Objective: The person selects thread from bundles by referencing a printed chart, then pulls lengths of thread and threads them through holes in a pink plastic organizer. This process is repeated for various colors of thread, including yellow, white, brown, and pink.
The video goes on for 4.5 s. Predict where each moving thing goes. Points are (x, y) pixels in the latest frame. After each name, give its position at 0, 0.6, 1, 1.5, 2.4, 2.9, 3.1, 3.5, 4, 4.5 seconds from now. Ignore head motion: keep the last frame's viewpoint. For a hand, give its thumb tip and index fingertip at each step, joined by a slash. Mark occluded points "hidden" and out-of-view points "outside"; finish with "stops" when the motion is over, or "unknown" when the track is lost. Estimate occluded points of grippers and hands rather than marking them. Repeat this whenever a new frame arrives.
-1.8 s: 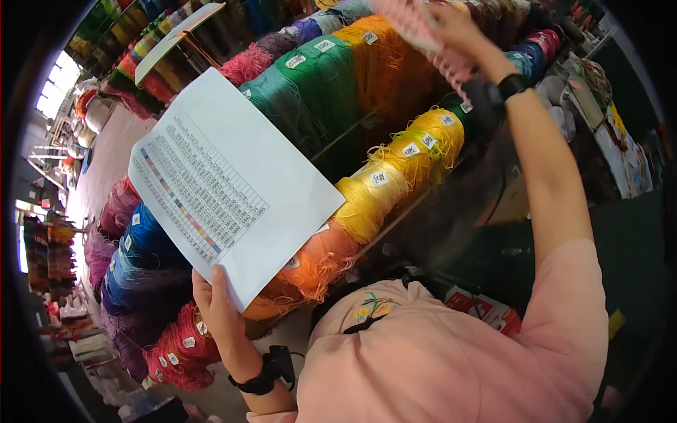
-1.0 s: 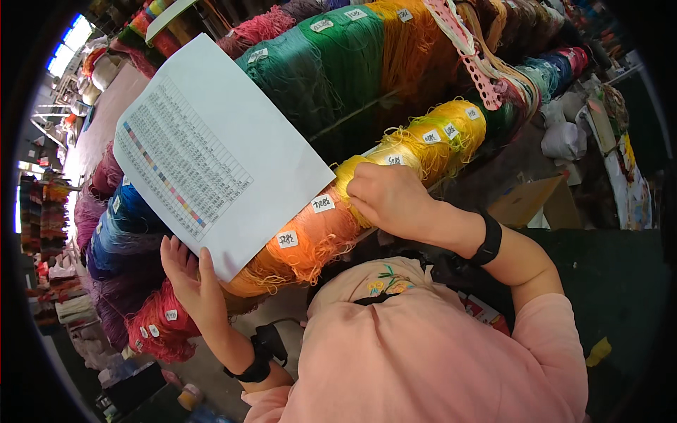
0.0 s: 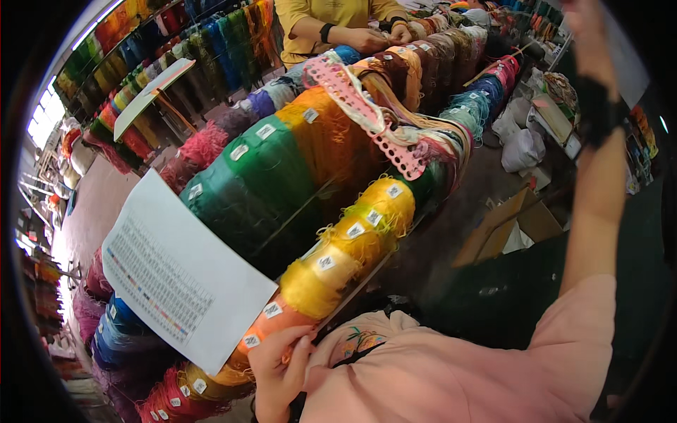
pink plastic thread organizer: (367, 114) (356, 124) (362, 153) (354, 192) (342, 175) (336, 179) (333, 183) (333, 183) (328, 185) (327, 187)
length of yellow thread: hidden hidden hidden hidden hidden (297, 145) (311, 154) (313, 146) (270, 226) (247, 308)
left hand: (305, 341)/(306, 332) (346, 112)/(338, 119) (314, 114)/(317, 120) (311, 165)/(316, 171) (279, 141)/(286, 138) (273, 156)/(277, 155) (270, 165)/(273, 162) (288, 158)/(293, 143) (237, 313)/(256, 325) outside

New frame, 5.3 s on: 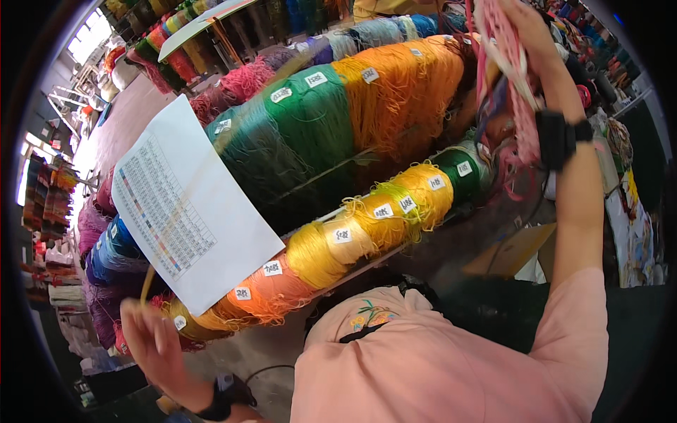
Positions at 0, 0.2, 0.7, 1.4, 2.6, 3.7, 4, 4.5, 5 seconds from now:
pink plastic thread organizer: (508, 69) (450, 70) (466, 81) (466, 81) (466, 81) (444, 89) (442, 85) (446, 87) (447, 90)
length of yellow thread: (201, 167) (301, 110) stops
length of yellow thread: hidden hidden hidden hidden (620, 84) hidden hidden (414, 28) (413, 31)
left hand: (133, 298)/(141, 297) (268, 257)/(269, 237) (400, 251)/(406, 239) (412, 233)/(412, 224) (445, 194)/(448, 185) (415, 36)/(416, 37) (411, 30)/(413, 27) (416, 27)/(418, 27) (409, 30)/(413, 33)
right hand: (506, 10)/(497, 12) (450, 57)/(453, 41) (456, 151)/(456, 149) (438, 184)/(438, 181) unknown

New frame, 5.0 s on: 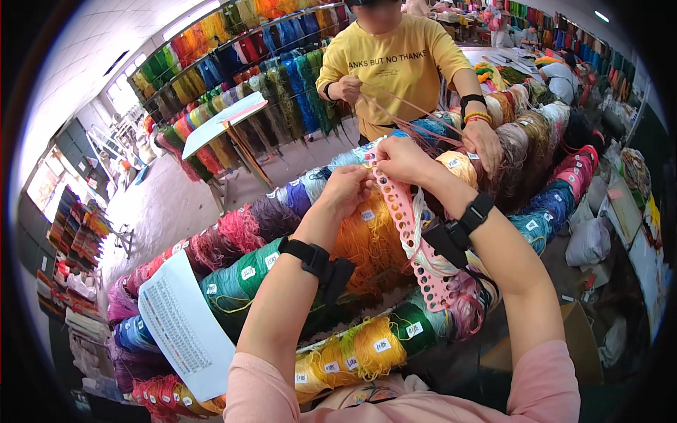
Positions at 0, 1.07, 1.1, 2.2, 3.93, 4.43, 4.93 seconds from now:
pink plastic thread organizer: (410, 231) (405, 227) (407, 228) (429, 225) hidden (469, 189) (441, 242)
length of yellow thread: (369, 170) (364, 185) (362, 185) (266, 357) hidden hidden hidden
left hand: (366, 168)/(370, 172) (360, 190)/(360, 192) (348, 192)/(348, 195) outside/(229, 417) (322, 407)/(336, 407) (322, 400)/(331, 400) (352, 404)/(358, 399)
right hand: (384, 164)/(384, 163) (393, 195)/(396, 174) (394, 198)/(398, 174) (430, 213)/(429, 186) unknown

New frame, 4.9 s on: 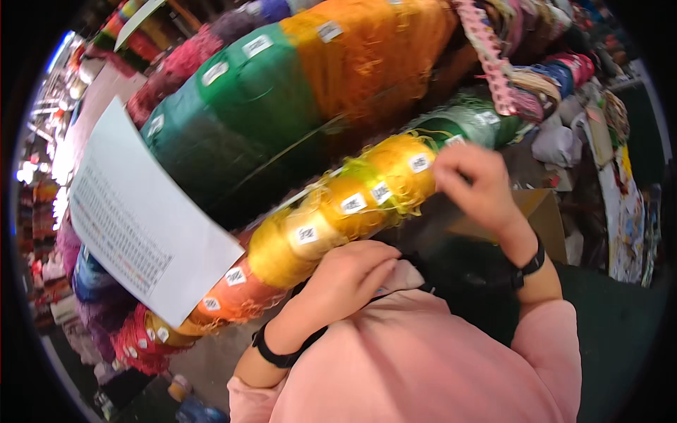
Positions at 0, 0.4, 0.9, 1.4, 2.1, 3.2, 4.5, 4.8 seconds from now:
thick length of yellow thread: hidden hidden hidden (304, 270) (302, 288) (262, 269) (262, 273) (257, 274)
left hand: (387, 265)/(392, 256) (319, 297)/(322, 284) (296, 322)/(300, 314) (276, 300)/(288, 286) (282, 274)/(299, 267) (251, 291)/(267, 288) (264, 285)/(282, 285) (253, 289)/(270, 289)
right hand: (442, 170)/(443, 167) (346, 260)/(342, 258) (307, 265)/(307, 266) (321, 282)/(317, 283) (311, 287)/(311, 294) (307, 263)/(305, 261) (310, 272)/(309, 274) (299, 278)/(297, 274)

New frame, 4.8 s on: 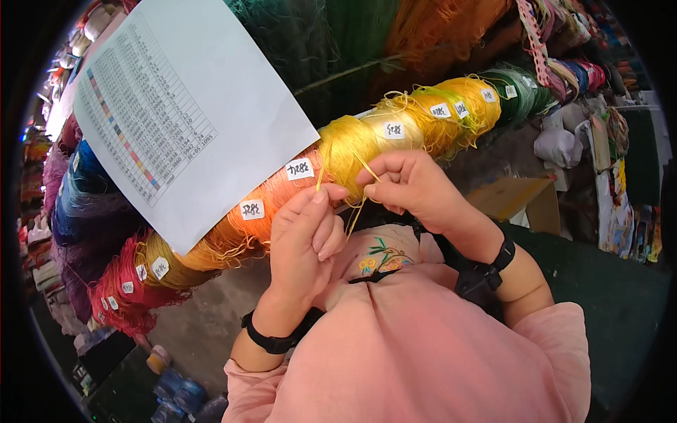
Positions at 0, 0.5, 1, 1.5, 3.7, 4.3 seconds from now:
pink plastic thread organizer: (534, 37) (534, 37) (534, 37) (534, 37) (534, 37) (561, 19)
thick length of yellow thread: (322, 178) (320, 177) (287, 210) (180, 345) (599, 47) (583, 61)
left hand: (317, 193)/(342, 193) (316, 197)/(340, 193) (248, 280)/(272, 291) unknown
right hand: (371, 187)/(365, 185) (371, 224)/(363, 228) (413, 186)/(387, 170) (382, 190)/(356, 189) unknown

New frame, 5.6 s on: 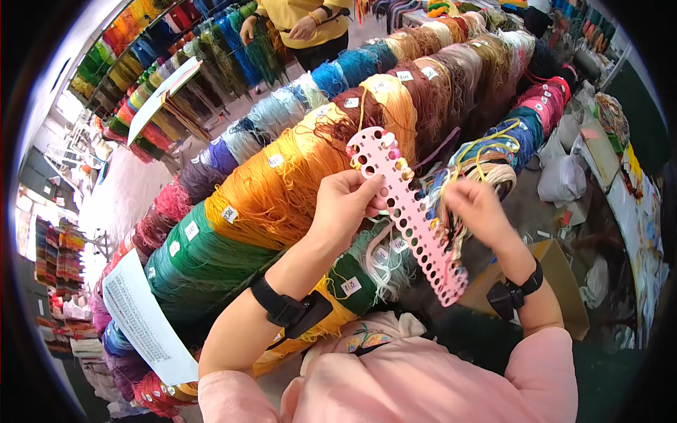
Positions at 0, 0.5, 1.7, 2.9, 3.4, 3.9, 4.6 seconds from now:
printed paper color chart: (144, 317) (144, 317) (144, 317) (144, 317) (144, 317) (146, 327) (156, 293)
pink plastic thread organizer: (407, 215) (408, 213) (431, 215) (430, 225) (405, 235) (393, 233) (412, 226)
thick length of yellow thread: (489, 146) (463, 156) (446, 154) (290, 209) (280, 262) (349, 221) (350, 220)
left hand: (379, 175)/(382, 185) (377, 186)/(386, 191) (357, 175)/(361, 178) (176, 235)/(182, 252) (101, 346)/(99, 338) (148, 360)/(150, 352) (144, 336)/(143, 329)
right hand: (447, 194)/(444, 199) (390, 199)/(388, 175) (400, 196)/(395, 173) (388, 199)/(390, 173) (405, 202)/(416, 161) (413, 209)/(421, 170) (439, 193)/(454, 158)

